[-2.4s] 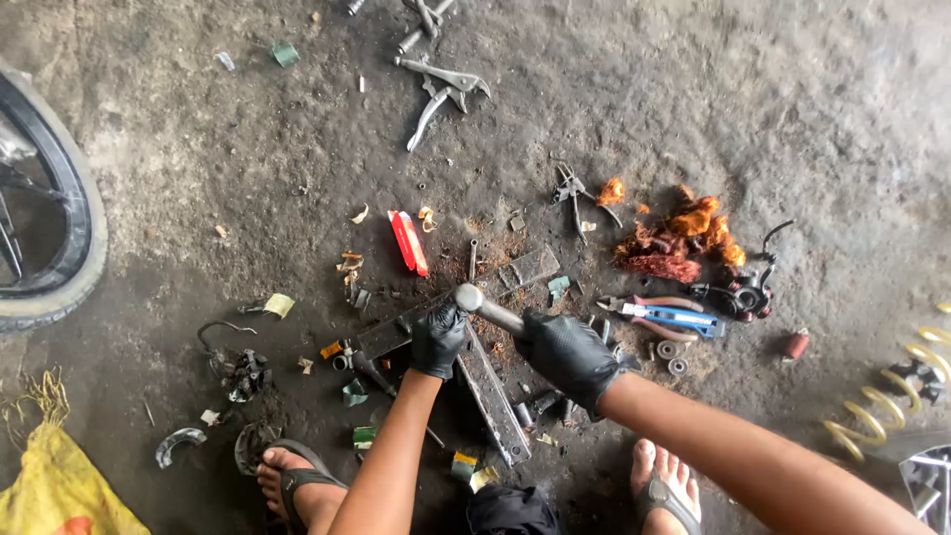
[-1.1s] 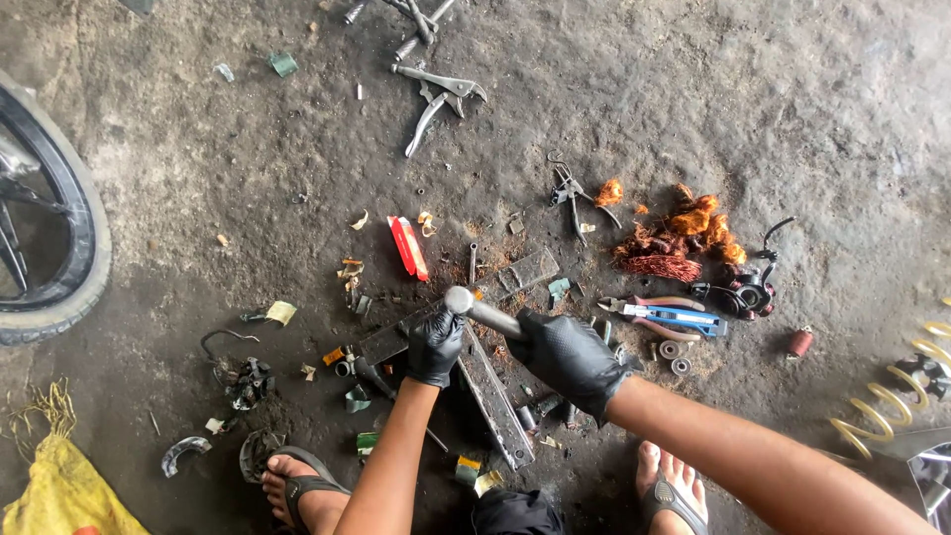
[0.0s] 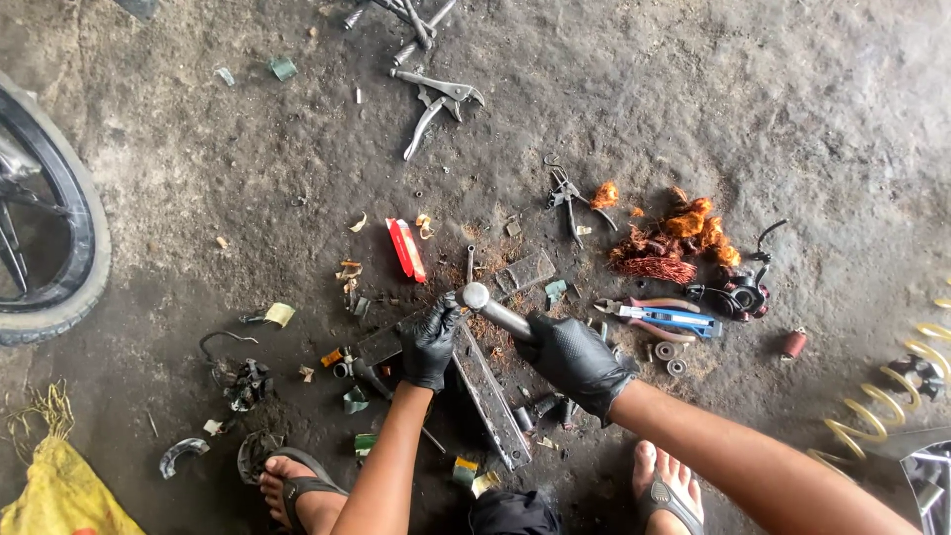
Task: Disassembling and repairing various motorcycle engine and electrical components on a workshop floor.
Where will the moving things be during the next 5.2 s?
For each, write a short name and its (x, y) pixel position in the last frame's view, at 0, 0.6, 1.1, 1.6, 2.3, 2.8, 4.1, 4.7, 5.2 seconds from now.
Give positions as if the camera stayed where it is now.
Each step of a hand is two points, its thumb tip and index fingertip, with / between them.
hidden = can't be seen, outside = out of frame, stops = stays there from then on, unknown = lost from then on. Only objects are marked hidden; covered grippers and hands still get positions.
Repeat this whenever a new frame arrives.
T-shaped steel hammer: (516, 324) (506, 326) (547, 343) (602, 387) (652, 496) stops
small copper wire coil: (458, 308) (454, 317) (469, 296) (476, 299) (500, 288) (446, 278) (475, 337) (482, 344) (489, 352)
left hand: (454, 309)/(450, 297) (459, 306)/(459, 298) (456, 314)/(453, 296) (473, 306)/(463, 287) (491, 303)/(486, 276) (440, 283)/(428, 259) (476, 367)/(472, 340) (478, 358)/(473, 340) (477, 351)/(476, 325)
right hand: (519, 345)/(526, 333) (511, 340)/(516, 336) (546, 360)/(548, 343) (610, 392)/(603, 373) (524, 316)/(506, 293) (447, 311)/(447, 301) (473, 348)/(472, 327) (474, 361)/(472, 335) (484, 387)/(475, 360)

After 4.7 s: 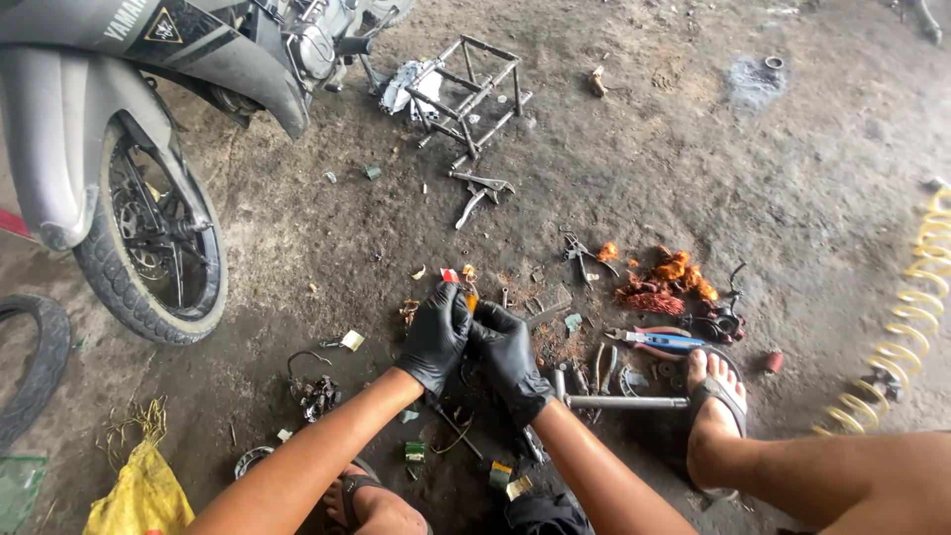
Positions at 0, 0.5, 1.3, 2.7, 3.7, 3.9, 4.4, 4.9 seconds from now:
small copper wire coil: (470, 303) (473, 302) (467, 313) (461, 319) (461, 340) (461, 340) (460, 323) (453, 330)
left hand: (465, 300)/(462, 294) (464, 298)/(464, 284) (459, 314)/(467, 302) (462, 328)/(459, 319) (454, 325)/(462, 341) (453, 327)/(461, 343) (453, 332)/(448, 316) (441, 330)/(438, 326)

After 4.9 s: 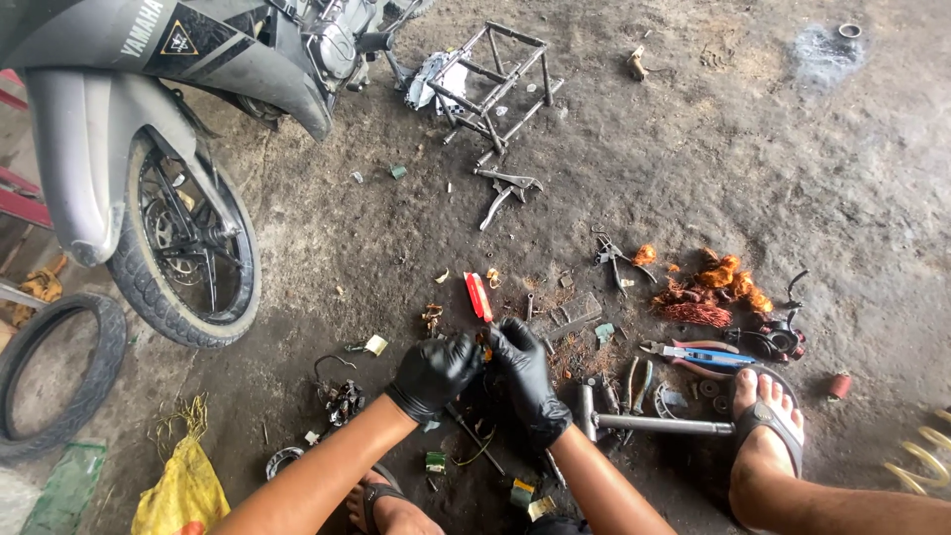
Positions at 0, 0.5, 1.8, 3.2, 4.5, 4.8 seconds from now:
small copper wire coil: (486, 345) (494, 348) (478, 325) (478, 333) (488, 335) (494, 328)
amber insulation tape piece: hidden hidden hidden hidden (455, 332) (442, 308)
left hand: (473, 345)/(470, 340) (486, 360)/(486, 347) (469, 337)/(468, 316) (476, 342)/(465, 340) (448, 332)/(467, 321) (479, 333)/(458, 317)
right hand: (490, 337)/(488, 332) (505, 327)/(490, 338) (490, 344)/(485, 319) (492, 330)/(470, 343) (491, 351)/(472, 344) (496, 350)/(474, 325)

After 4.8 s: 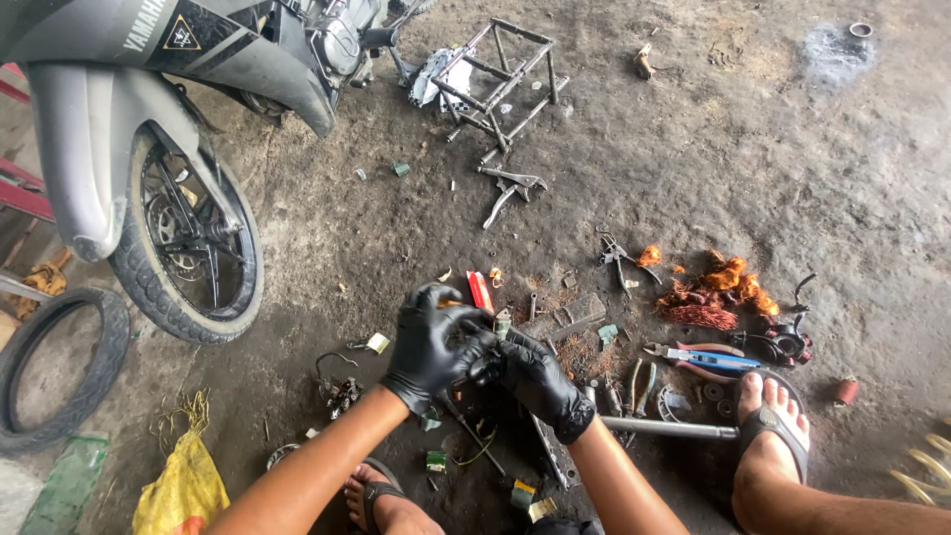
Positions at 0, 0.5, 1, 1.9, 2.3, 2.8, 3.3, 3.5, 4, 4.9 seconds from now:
amber insulation tape piece: (449, 305) (519, 293) stops
left hand: (485, 330)/(465, 314) (500, 339)/(492, 324) (498, 339)/(493, 328) (494, 329)/(500, 338) (477, 313)/(491, 305) (496, 344)/(503, 316) (500, 341)/(498, 332) (490, 337)/(491, 303) (472, 317)/(478, 310) (498, 336)/(495, 317)
right hand: (503, 347)/(481, 322) (515, 331)/(511, 315) (508, 341)/(505, 328) (517, 338)/(515, 320) (520, 336)/(517, 317) (521, 332)/(519, 311) (513, 325)/(508, 315) (509, 326)/(505, 314) (510, 332)/(504, 316) (513, 330)/(514, 307)

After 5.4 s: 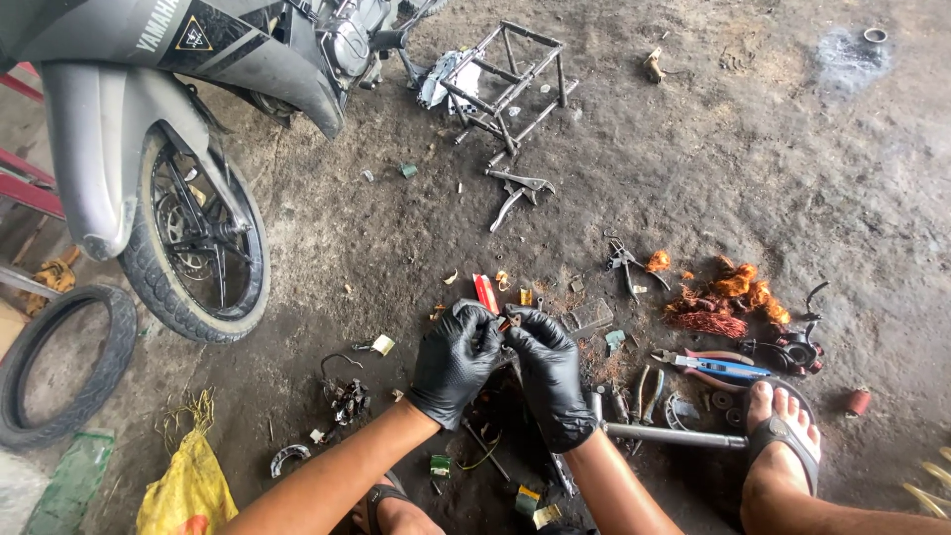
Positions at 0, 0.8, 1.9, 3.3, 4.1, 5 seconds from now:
small copper wire coil: (504, 325) (499, 332) (498, 333) (494, 343) stops
green insulation paper strip: hidden hidden hidden (484, 333) (484, 333) (466, 315)
left hand: (493, 323)/(488, 321) (479, 319)/(482, 320) (488, 322)/(489, 322) (470, 316)/(474, 322) (477, 323)/(477, 316) (485, 339)/(481, 333)
right hand: (514, 335)/(514, 313) (509, 343)/(512, 320) (507, 344)/(509, 323) (500, 354)/(498, 331) (502, 340)/(495, 320) (493, 355)/(494, 316)

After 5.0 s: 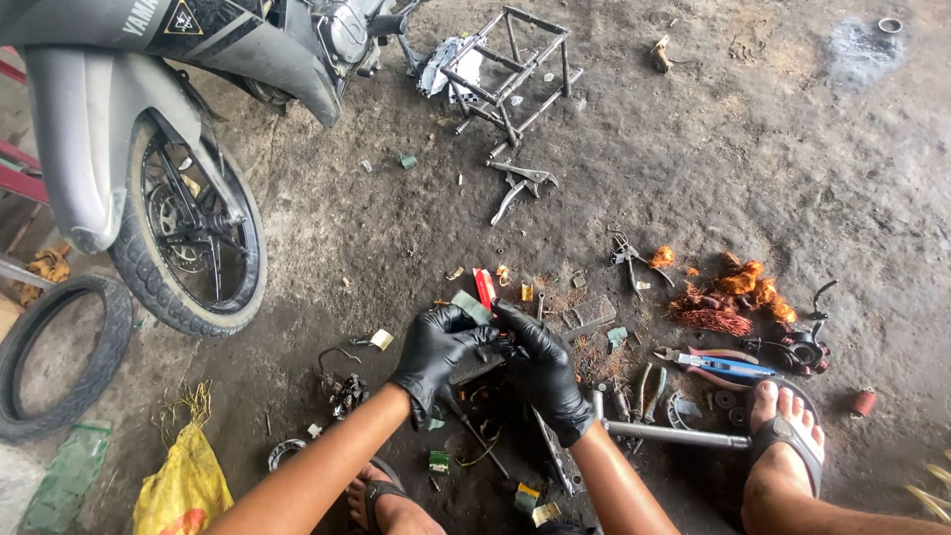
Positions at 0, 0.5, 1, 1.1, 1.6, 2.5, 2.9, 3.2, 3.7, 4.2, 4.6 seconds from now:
small copper wire coil: (498, 337) (490, 341) (495, 337) (504, 332) (506, 315) (511, 329) (503, 342) (498, 334) (499, 336) (500, 337) (520, 329)
green insulation paper strip: (471, 308) (472, 313) (458, 303) (459, 310) (468, 327) (441, 334) hidden hidden hidden hidden hidden
left hand: (490, 333)/(485, 326) (479, 318)/(475, 315) (453, 315)/(460, 303) (472, 315)/(473, 314) (474, 331)/(477, 323) (417, 325)/(411, 297) (491, 353)/(499, 323) (481, 344)/(490, 321) (486, 345)/(494, 318) (496, 356)/(488, 337) (509, 337)/(512, 317)
right hand: (498, 349)/(500, 309) (505, 354)/(495, 327) (503, 347)/(501, 328) (507, 345)/(505, 325) (517, 324)/(515, 309) (529, 315)/(527, 334) (520, 319)/(512, 347) (526, 319)/(502, 331) (521, 327)/(510, 340) (515, 339)/(506, 335) (538, 332)/(528, 318)

